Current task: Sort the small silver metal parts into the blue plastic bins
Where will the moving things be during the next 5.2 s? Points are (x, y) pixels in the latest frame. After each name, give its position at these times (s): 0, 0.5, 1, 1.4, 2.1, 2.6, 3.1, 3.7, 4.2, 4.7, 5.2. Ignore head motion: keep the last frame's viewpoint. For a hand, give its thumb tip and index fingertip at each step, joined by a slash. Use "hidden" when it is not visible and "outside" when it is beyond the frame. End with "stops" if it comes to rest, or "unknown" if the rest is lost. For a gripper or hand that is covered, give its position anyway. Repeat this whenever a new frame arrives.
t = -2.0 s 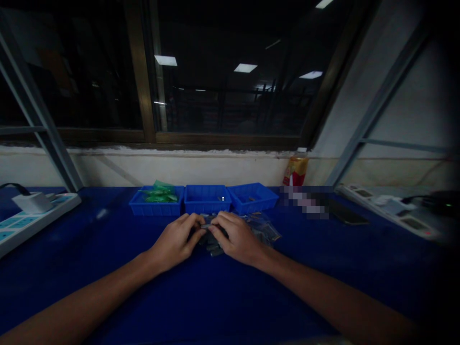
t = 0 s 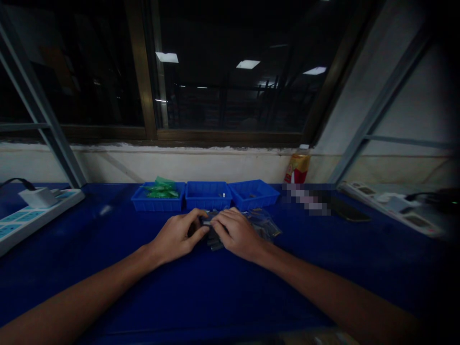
small silver metal part: (207, 222) (209, 220) (228, 196) hidden hidden hidden hidden hidden hidden hidden hidden
small silver metal part: hidden hidden hidden (196, 211) (204, 222) (205, 219) (206, 220) (206, 225) (205, 221) stops
left hand: (207, 228)/(208, 222) (205, 222)/(207, 223) (197, 224)/(199, 220) (193, 215)/(196, 213) (201, 216)/(203, 219) (204, 223)/(206, 219) (204, 221)/(204, 223) (204, 220)/(199, 233) (204, 224)/(206, 220) (204, 220)/(202, 226) (204, 220)/(204, 226)
right hand: (212, 222)/(213, 228) (211, 226)/(210, 219) (229, 195)/(228, 194) (225, 201)/(223, 195) (209, 226)/(208, 223) (211, 221)/(210, 223) (210, 223)/(208, 222) (208, 230)/(205, 222) (211, 223)/(211, 227) (210, 225)/(207, 222) (210, 225)/(207, 217)

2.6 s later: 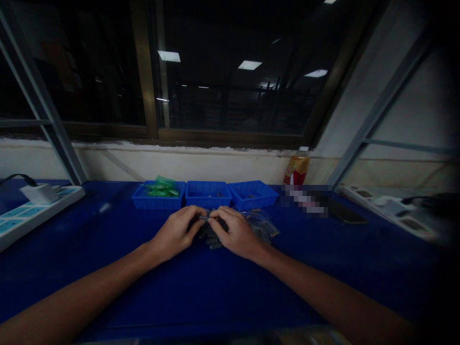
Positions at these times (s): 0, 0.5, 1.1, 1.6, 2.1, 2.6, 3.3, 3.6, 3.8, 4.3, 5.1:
small silver metal part: hidden hidden hidden hidden hidden hidden (200, 229) (204, 222) (204, 221) (204, 218) hidden
left hand: (204, 221)/(206, 218) (204, 219)/(204, 222) (204, 219)/(199, 232) (204, 223)/(206, 220) (204, 219)/(202, 225) (204, 219)/(204, 225) (198, 230)/(197, 229) (199, 217)/(200, 223) (202, 214)/(199, 226) (203, 219)/(205, 217) (204, 227)/(208, 221)
right hand: (211, 220)/(210, 222) (210, 222)/(208, 221) (208, 229)/(205, 221) (210, 222)/(210, 226) (210, 224)/(207, 221) (210, 224)/(207, 216) (221, 201)/(223, 196) (204, 232)/(204, 221) (207, 225)/(208, 220) (208, 222)/(209, 223) (223, 195)/(224, 190)

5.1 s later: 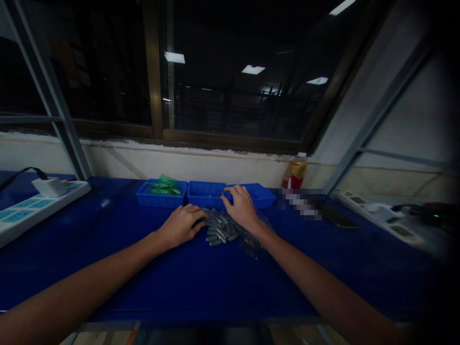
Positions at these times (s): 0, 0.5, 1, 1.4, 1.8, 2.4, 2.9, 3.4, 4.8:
small clear plastic bag: hidden (203, 203) (206, 197) (199, 190) (206, 189) (203, 193) (201, 194) (212, 186) (208, 199)
left hand: (204, 224)/(208, 219) (201, 202)/(196, 204) (202, 198)/(203, 199) (198, 192)/(196, 184) (205, 202)/(210, 201) (201, 196)/(205, 195) (195, 184)/(202, 193) (209, 202)/(213, 199) (206, 204)/(206, 200)
right hand: (223, 195)/(224, 191) (206, 194)/(204, 203) (213, 194)/(210, 190) (209, 198)/(201, 197) (209, 189)/(205, 195) (205, 193)/(202, 199) (212, 194)/(204, 193) (217, 184)/(211, 189) (210, 194)/(208, 193)

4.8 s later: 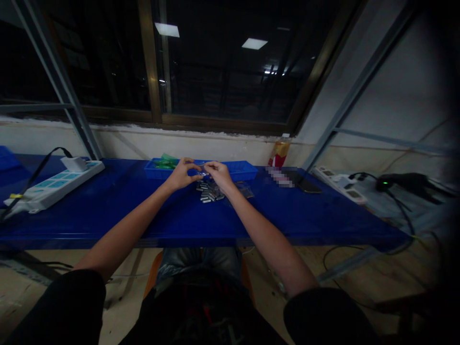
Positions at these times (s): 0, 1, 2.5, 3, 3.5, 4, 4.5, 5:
small clear plastic bag: (203, 171) (196, 169) (201, 166) (197, 169) (203, 170) (240, 160) hidden hidden
left hand: (201, 174)/(201, 171) (193, 161)/(196, 169) (198, 169)/(202, 167) (194, 159)/(197, 169) (200, 172)/(203, 171) (197, 192)/(199, 188) (193, 174)/(193, 178) (194, 173)/(196, 173)
right hand: (204, 166)/(202, 166) (201, 170)/(197, 169) (201, 163)/(199, 172) (202, 168)/(200, 169) (204, 165)/(202, 173) (238, 157)/(240, 156) (198, 180)/(196, 173) (198, 174)/(199, 177)

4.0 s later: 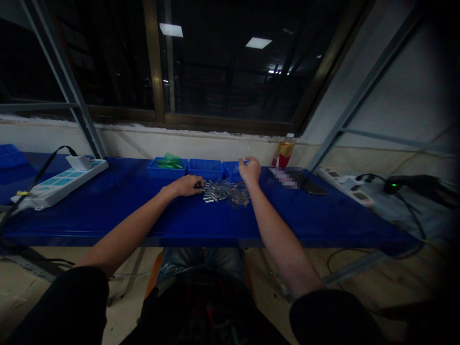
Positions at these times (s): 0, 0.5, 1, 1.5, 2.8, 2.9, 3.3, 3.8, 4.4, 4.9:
small silver metal part: hidden (200, 174) (200, 173) (201, 172) (224, 167) (223, 168) hidden hidden hidden hidden
small silver metal part: hidden hidden hidden hidden (202, 183) (202, 183) (199, 171) stops
left hand: (200, 192)/(202, 187) (196, 174)/(196, 177) (198, 172)/(199, 173) (198, 168)/(197, 173) (204, 190)/(205, 186) (204, 190)/(204, 187) (197, 171)/(196, 176) (201, 173)/(201, 168) (199, 168)/(198, 175) (202, 171)/(201, 171)
right hand: (241, 157)/(244, 156) (201, 179)/(199, 173) (201, 173)/(202, 177) (201, 175)/(201, 167) (219, 166)/(220, 167) (218, 167)/(219, 167) (204, 175)/(202, 169) (205, 169)/(206, 177) (203, 174)/(202, 171) (204, 169)/(204, 172)

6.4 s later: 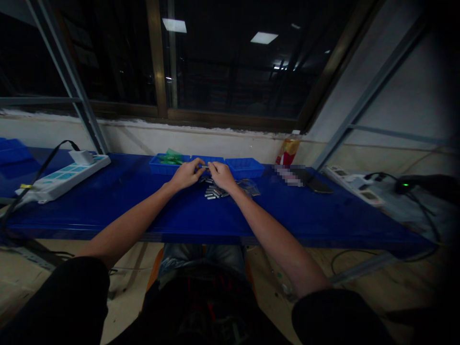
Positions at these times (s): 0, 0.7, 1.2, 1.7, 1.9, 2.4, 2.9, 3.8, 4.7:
small silver metal part: (206, 167) (204, 167) (205, 166) (223, 163) hidden hidden hidden hidden hidden
small silver metal part: hidden hidden hidden hidden (199, 176) (203, 169) (204, 166) stops
left hand: (205, 169)/(205, 165) (205, 169)/(205, 164) (203, 164)/(202, 173) (199, 182)/(199, 182) (196, 176)/(196, 177) (201, 166)/(200, 172) (202, 166)/(202, 169) (203, 165)/(200, 172) (205, 166)/(205, 166)
right hand: (208, 163)/(209, 173) (207, 164)/(207, 172) (206, 167)/(206, 166) (219, 164)/(219, 163) (215, 165)/(215, 162) (205, 169)/(205, 172) (205, 169)/(204, 168) (205, 169)/(204, 167) (207, 164)/(208, 172)

